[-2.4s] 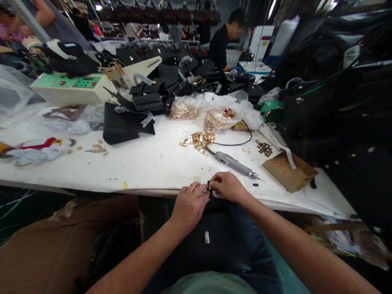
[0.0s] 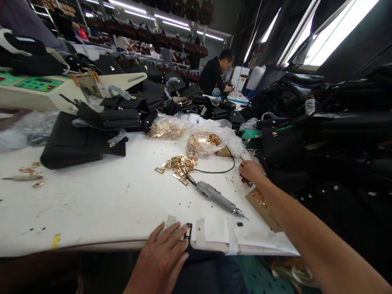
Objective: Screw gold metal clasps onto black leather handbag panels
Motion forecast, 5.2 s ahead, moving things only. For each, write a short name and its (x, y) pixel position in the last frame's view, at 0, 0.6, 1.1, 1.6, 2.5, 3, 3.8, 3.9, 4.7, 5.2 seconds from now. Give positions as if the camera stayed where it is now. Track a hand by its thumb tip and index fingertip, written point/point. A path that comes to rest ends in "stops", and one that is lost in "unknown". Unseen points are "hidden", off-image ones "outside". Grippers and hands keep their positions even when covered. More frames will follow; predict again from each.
black leather handbag: (195, 276) outside outside outside outside outside (189, 292) (189, 287) (195, 274) (196, 268)
gray electric screwdriver: (218, 198) (218, 198) (218, 198) (218, 198) (218, 198) (218, 198) (218, 198) (211, 192) (262, 159) (250, 156)
left hand: (183, 247)/(191, 244) (188, 256)/(192, 248) (187, 256)/(190, 249) (187, 256)/(189, 248) (188, 255)/(191, 246) (188, 254)/(192, 245) (184, 251)/(194, 242) (184, 250)/(194, 242) stops
right hand: (242, 167)/(242, 169) (191, 229)/(193, 229) (191, 229)/(192, 231) (194, 233)/(192, 234) (195, 231)/(194, 233) (197, 231)/(195, 235) (202, 218)/(200, 213) (210, 208)/(209, 200) (251, 152)/(252, 159) (238, 150)/(242, 157)

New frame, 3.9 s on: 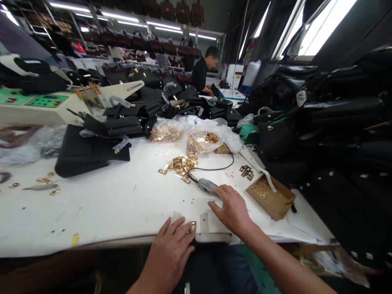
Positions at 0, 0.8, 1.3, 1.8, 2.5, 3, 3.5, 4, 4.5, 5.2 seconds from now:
black leather handbag: (196, 274) (200, 262) (201, 256) outside outside outside outside outside outside outside
gray electric screwdriver: (211, 189) (256, 153) (246, 151) (233, 185) (219, 201) (223, 203) (224, 205) (224, 206) (225, 205) (222, 195)
left hand: (189, 242)/(198, 234) (189, 239)/(197, 232) (191, 240)/(197, 232) (198, 248)/(198, 235) (197, 245)/(199, 236) (198, 247)/(199, 236) (198, 246)/(198, 237) (199, 246)/(198, 236) (199, 248)/(198, 235) (198, 243)/(197, 236)
right hand: (211, 203)/(210, 196) (246, 147)/(247, 154) (234, 147)/(239, 153) (223, 178)/(226, 185) (205, 197)/(210, 204) (207, 200)/(212, 207) (209, 200)/(213, 209) (208, 202)/(212, 210) (210, 200)/(214, 210) (205, 193)/(207, 200)

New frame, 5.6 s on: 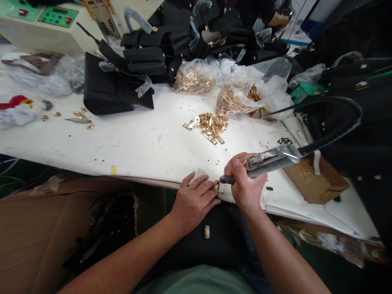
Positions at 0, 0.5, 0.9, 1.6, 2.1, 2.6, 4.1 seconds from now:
black leather handbag: (209, 234) (209, 234) (209, 237) (222, 218) (222, 216) (213, 229) (208, 238)
gray electric screwdriver: (260, 164) (246, 159) (272, 159) (329, 124) (305, 122) (315, 139) (257, 169)
right hand: (232, 159)/(234, 170) (218, 160)/(226, 170) (245, 159)/(243, 166) (312, 112)/(304, 126) (291, 112)/(287, 123) (298, 126)/(290, 139) (241, 161)/(241, 170)

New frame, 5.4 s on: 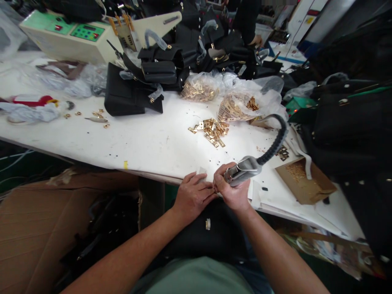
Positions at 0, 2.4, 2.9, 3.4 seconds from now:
gray electric screwdriver: (240, 172) hidden hidden (223, 152)

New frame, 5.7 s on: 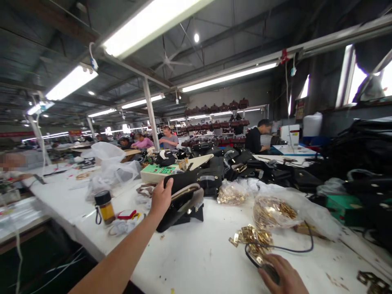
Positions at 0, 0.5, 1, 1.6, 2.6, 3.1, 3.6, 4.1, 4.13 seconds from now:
black leather handbag: (179, 198) outside outside outside outside outside outside stops
gold clasp frame: hidden hidden hidden hidden (235, 239) (253, 252) outside outside outside
left hand: (171, 180)/(173, 181) outside outside outside outside outside outside outside outside

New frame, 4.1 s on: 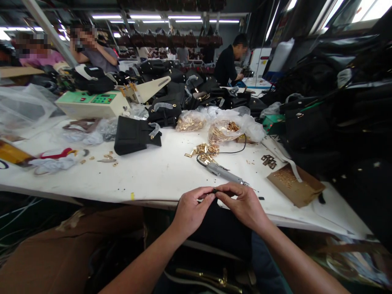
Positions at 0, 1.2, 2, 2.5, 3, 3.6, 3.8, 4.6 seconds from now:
left hand: (213, 195)/(217, 190) (215, 198)/(219, 194) (211, 202)/(219, 195) (212, 202)/(217, 197) (211, 202)/(216, 197) (215, 194)/(217, 197) (216, 195)/(216, 199) (211, 207)/(213, 197)
right hand: (217, 194)/(214, 193) (220, 192)/(216, 193) (221, 204)/(214, 194) (216, 197)/(216, 192) (221, 193)/(219, 193) stops

